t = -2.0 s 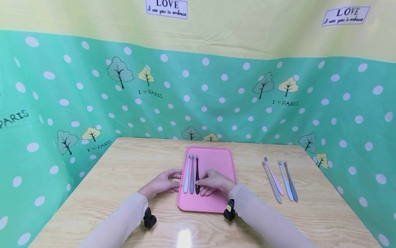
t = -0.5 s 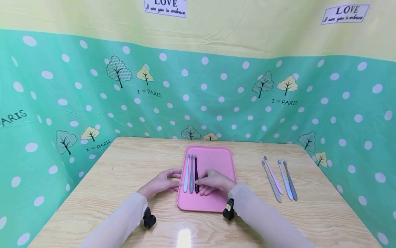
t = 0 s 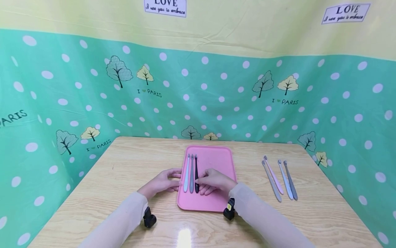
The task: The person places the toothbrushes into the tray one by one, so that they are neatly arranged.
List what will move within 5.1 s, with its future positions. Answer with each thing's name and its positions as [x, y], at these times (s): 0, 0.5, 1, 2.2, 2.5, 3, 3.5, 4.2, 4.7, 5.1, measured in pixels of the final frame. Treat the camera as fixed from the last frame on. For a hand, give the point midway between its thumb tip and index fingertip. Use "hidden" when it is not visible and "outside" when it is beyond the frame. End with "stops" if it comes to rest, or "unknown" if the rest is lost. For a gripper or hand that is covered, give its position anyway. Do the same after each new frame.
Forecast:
right hand: [195, 183] [197, 182] [203, 180] [233, 179] [242, 180] [256, 181] [270, 185] [277, 189] stops

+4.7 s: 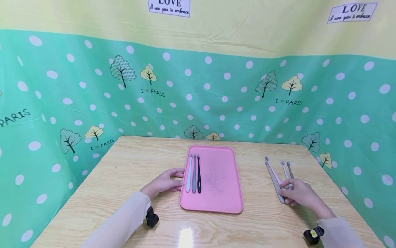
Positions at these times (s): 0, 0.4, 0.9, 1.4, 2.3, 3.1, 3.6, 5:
light gray toothbrush: [275, 182] [276, 182] [273, 182] [271, 182] [269, 180] [258, 176] [245, 173] [215, 174]
right hand: [280, 191] [279, 192] [276, 193] [274, 195] [271, 192] [257, 187] [244, 183] [213, 185]

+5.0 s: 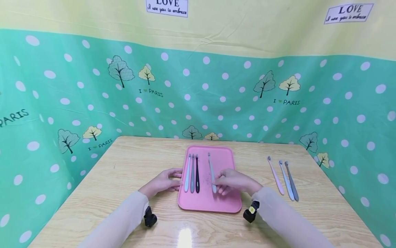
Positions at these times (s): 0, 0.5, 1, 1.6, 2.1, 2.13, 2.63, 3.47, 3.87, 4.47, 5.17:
light gray toothbrush: [212, 173] [206, 173] stops
right hand: [211, 185] [204, 186] [203, 186] [201, 186] [201, 186] [201, 186] [201, 182] [201, 182] [202, 181] stops

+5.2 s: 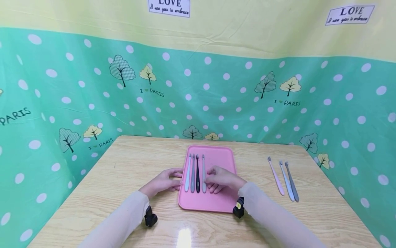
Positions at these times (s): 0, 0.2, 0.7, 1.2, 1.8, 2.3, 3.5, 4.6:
right hand: [203, 178] [206, 176] [215, 176] [223, 177] [234, 180] [248, 180] [278, 179] [278, 182]

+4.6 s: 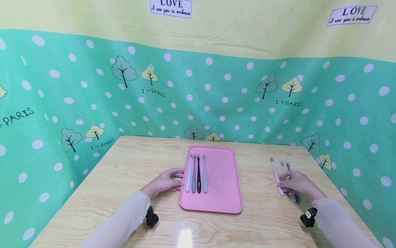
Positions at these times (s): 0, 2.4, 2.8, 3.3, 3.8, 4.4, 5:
pink toothbrush: [277, 176] [269, 173] [263, 172] [256, 171] [246, 169] [235, 170] [224, 172]
right hand: [279, 183] [269, 184] [263, 183] [255, 181] [245, 180] [235, 181] [224, 183]

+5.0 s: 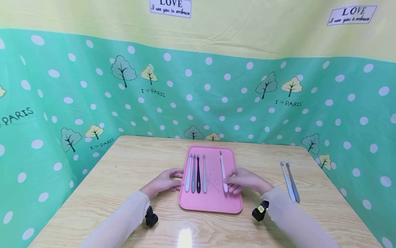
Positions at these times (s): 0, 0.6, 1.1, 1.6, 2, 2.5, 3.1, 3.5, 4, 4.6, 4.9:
pink toothbrush: [223, 172] [216, 173] [213, 174] stops
right hand: [223, 183] [216, 186] [212, 187] [209, 186] [209, 186] [208, 186] [209, 186] [209, 185] [209, 185] [210, 185] [212, 183]

